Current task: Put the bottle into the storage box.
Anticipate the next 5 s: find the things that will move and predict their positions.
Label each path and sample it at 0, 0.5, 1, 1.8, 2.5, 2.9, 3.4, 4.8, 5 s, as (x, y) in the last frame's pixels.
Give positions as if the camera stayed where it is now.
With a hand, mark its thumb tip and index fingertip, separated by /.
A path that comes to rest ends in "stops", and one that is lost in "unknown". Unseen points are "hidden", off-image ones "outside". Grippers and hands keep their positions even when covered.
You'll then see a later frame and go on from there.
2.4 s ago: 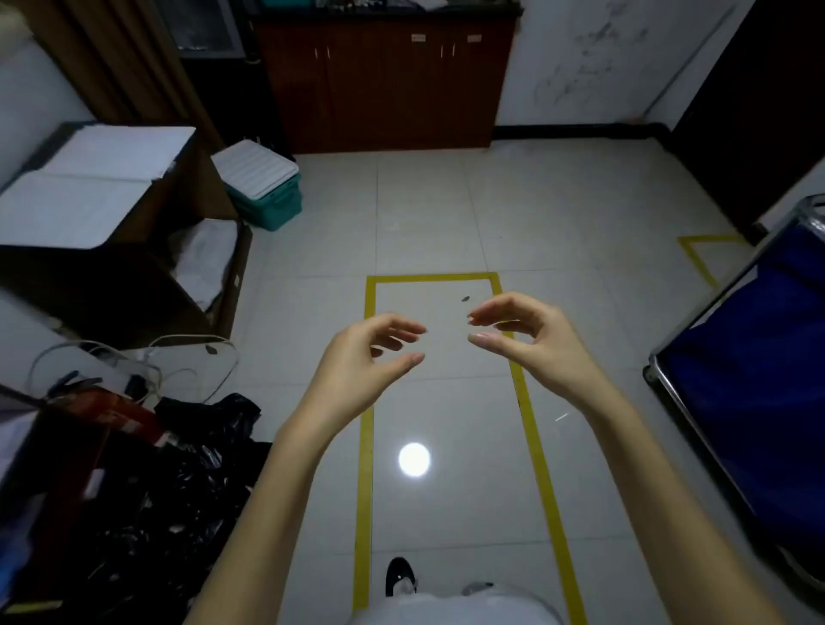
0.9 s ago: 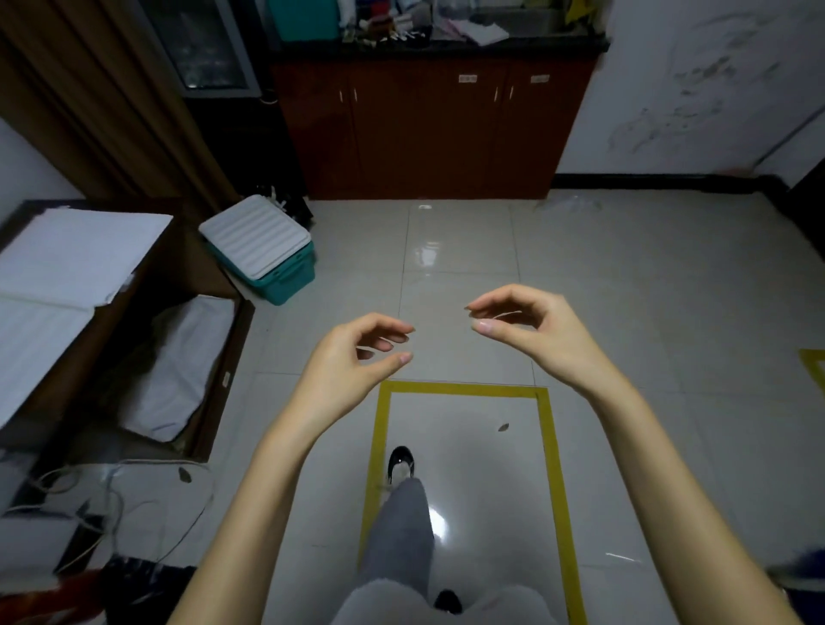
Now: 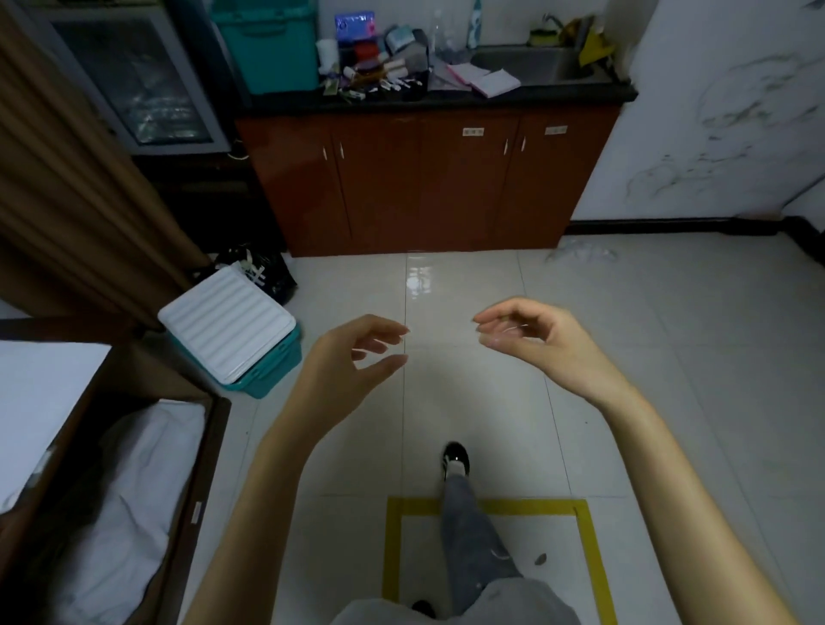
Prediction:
left hand: (405, 359)/(408, 333) (415, 188)/(417, 170) (359, 148)/(358, 133) (322, 80)/(324, 70) (339, 45)/(341, 37) (346, 46)/(348, 40) (338, 33)/(340, 30) (368, 24)/(373, 24) (376, 16)/(380, 18)
right hand: (482, 340)/(475, 323) (479, 157)/(475, 144) (435, 146)/(433, 136) (376, 72)/(379, 70) (383, 46)/(382, 40) (385, 46)/(382, 41) (373, 34)/(371, 28) (382, 21)/(385, 24) (393, 17)/(395, 18)

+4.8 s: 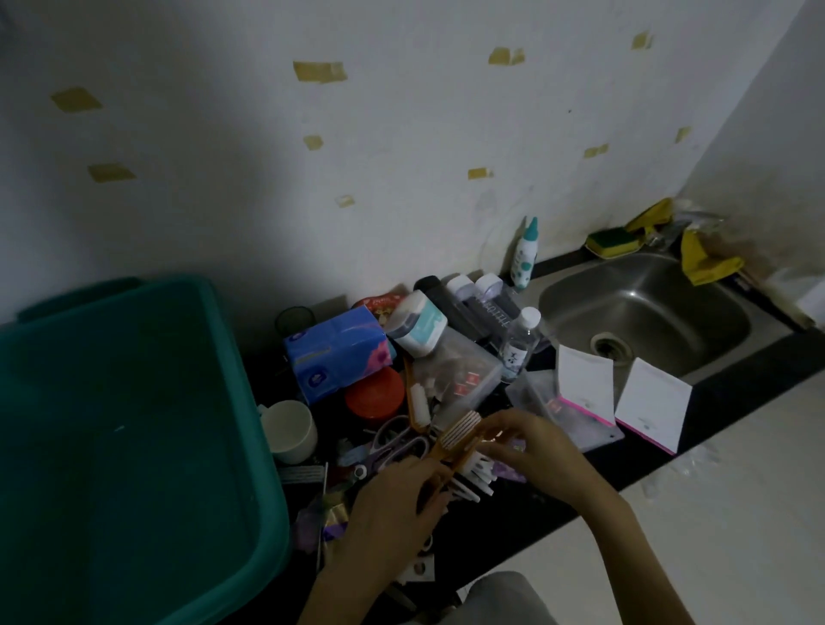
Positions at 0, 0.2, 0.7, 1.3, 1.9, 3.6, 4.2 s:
clear bottle with white cap: (509, 311) (509, 311) (509, 311) (509, 311) (507, 307) (526, 212) (451, 269)
left hand: (454, 485)/(460, 466) (465, 451)/(468, 437) (481, 415)/(491, 407) (481, 315)/(491, 303) (495, 325)/(496, 318) (529, 212)/(538, 225) (476, 297)/(446, 273)
right hand: (477, 446)/(471, 430) (491, 415)/(488, 402) (521, 390)/(517, 377) (569, 336)/(569, 327) (520, 328)/(532, 301) (541, 233)/(543, 218) (491, 277)/(480, 262)

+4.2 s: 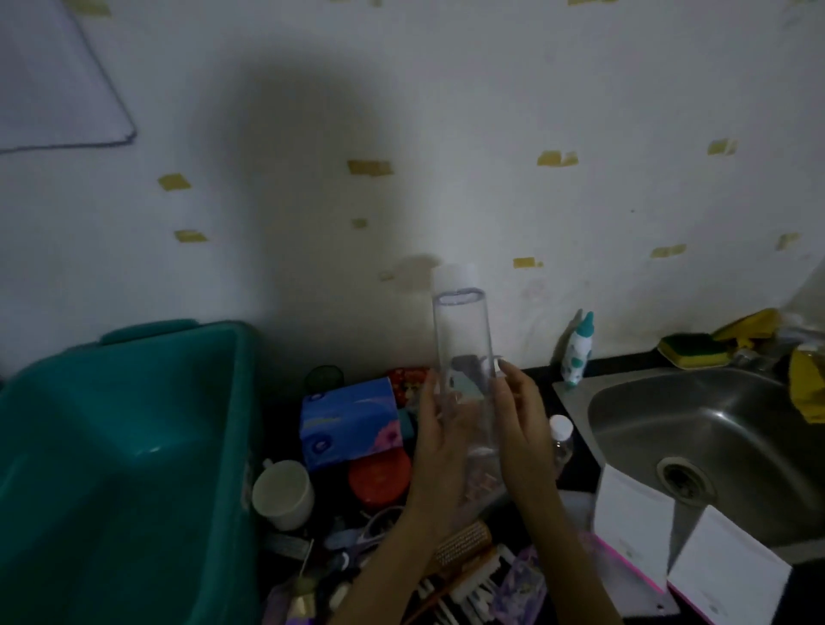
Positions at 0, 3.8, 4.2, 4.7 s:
clear bottle with white cap: (465, 361) hidden (84, 446) (84, 446)
right hand: (495, 382)/(489, 362) (146, 457)/(153, 447) (138, 415)/(139, 405) (255, 445)/(246, 433)

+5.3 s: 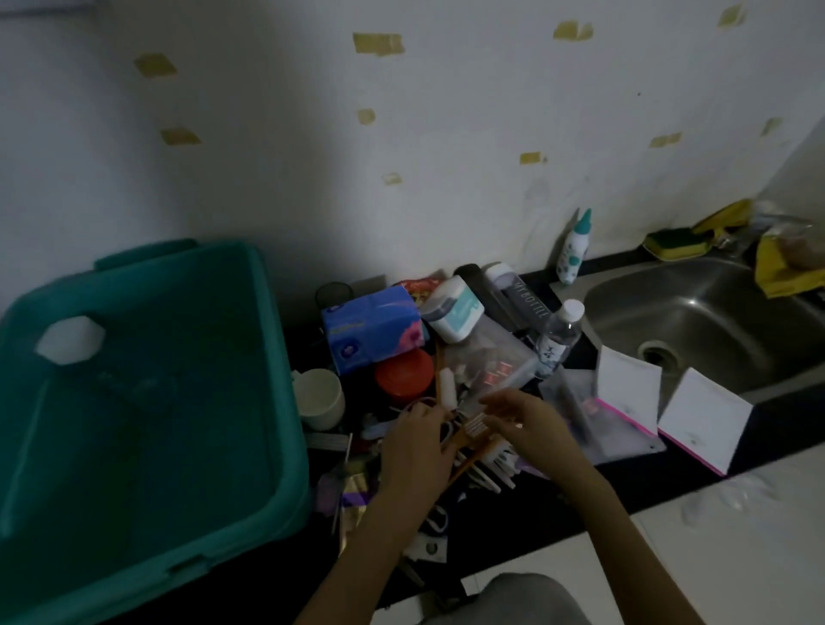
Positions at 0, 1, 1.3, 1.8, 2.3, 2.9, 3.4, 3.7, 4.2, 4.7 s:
clear bottle with white cap: (525, 302) (525, 302) (525, 302) (530, 285) (545, 266) (599, 164) (459, 165) (271, 191) (147, 300) (171, 320)
left hand: (460, 425)/(452, 407) (524, 325)/(516, 305) (528, 307)/(512, 294) (541, 291)/(524, 275) (540, 273)/(523, 266) (597, 186)/(571, 168) (448, 197)/(433, 161) (260, 224)/(244, 179) (146, 340)/(121, 288) (176, 355)/(155, 315)
right hand: (485, 417)/(478, 401) (590, 311)/(589, 305) (550, 295)/(548, 295) (541, 290)/(530, 304) (558, 268)/(550, 270) (631, 175)/(609, 163) (481, 177)/(471, 159) (285, 211)/(292, 179) (160, 325)/(161, 284) (178, 340)/(179, 309)

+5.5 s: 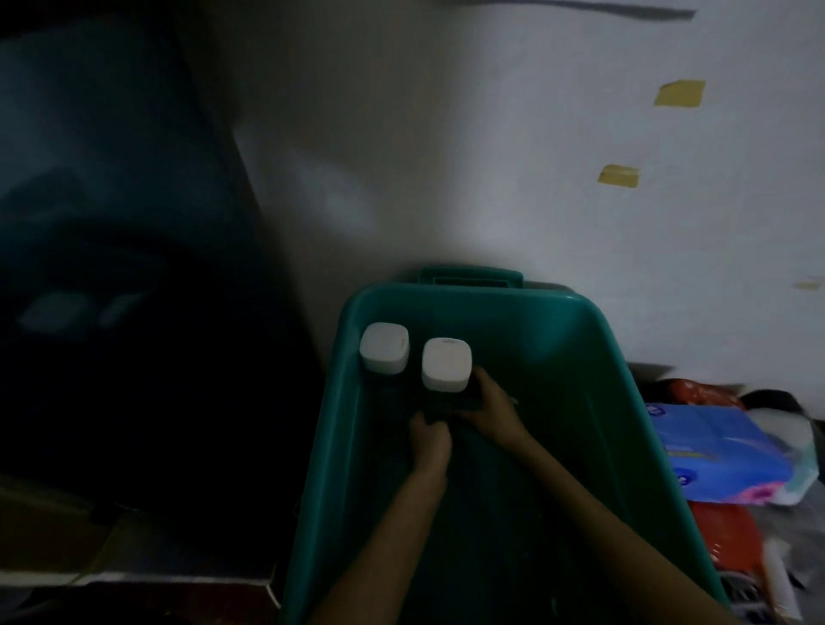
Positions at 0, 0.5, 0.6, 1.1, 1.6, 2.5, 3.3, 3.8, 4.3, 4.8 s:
smoky bottle with black cap: (786, 410) (786, 410) (786, 410) (786, 410) (786, 410) (786, 410) (800, 441) (751, 443) outside outside
left hand: (444, 420)/(442, 404) (440, 422)/(444, 398) (441, 426)/(444, 401) (447, 431)/(458, 417) (523, 447)/(526, 408) outside outside outside outside outside
right hand: (443, 412)/(456, 371) (441, 401)/(452, 363) (441, 403)/(453, 365) (464, 403)/(475, 366) (569, 437)/(573, 407) outside outside (818, 464)/outside outside outside

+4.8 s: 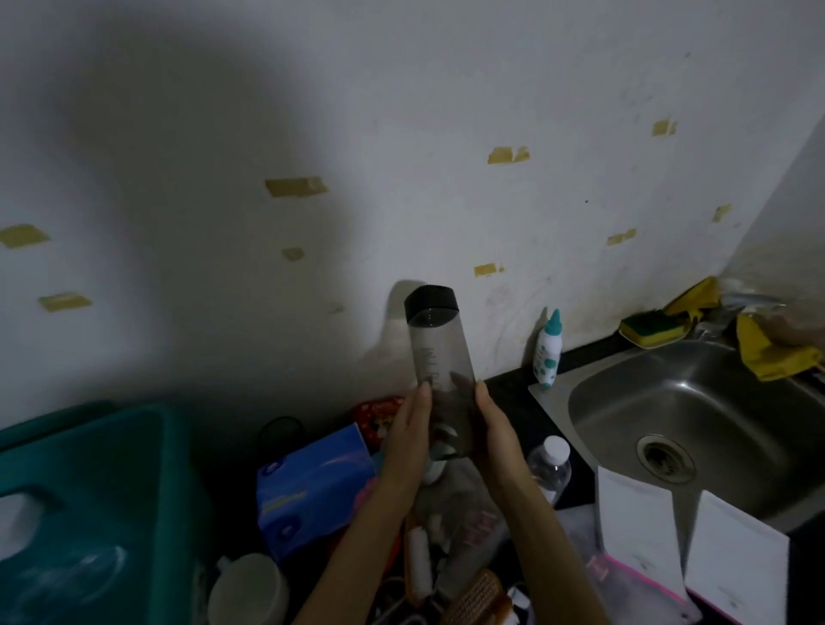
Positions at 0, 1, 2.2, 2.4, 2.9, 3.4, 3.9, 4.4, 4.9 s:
smoky bottle with black cap: (443, 371) (400, 456) (56, 608) (81, 582) (133, 518) (110, 521) (105, 512) (98, 518) (31, 541)
left hand: (430, 387)/(435, 390) (415, 558)/(361, 493) outside outside/(30, 597) (94, 591)/(117, 571) (81, 583)/(83, 565) (64, 573)/(55, 556) (70, 574)/(83, 557) (48, 586)/(72, 556)
right hand: (468, 385)/(443, 392) (395, 512)/(407, 454) outside/(16, 620) outside/(72, 577) (93, 577)/(135, 501) (89, 574)/(121, 508) (109, 555)/(144, 495) (110, 557)/(142, 501) (68, 565)/(91, 507)

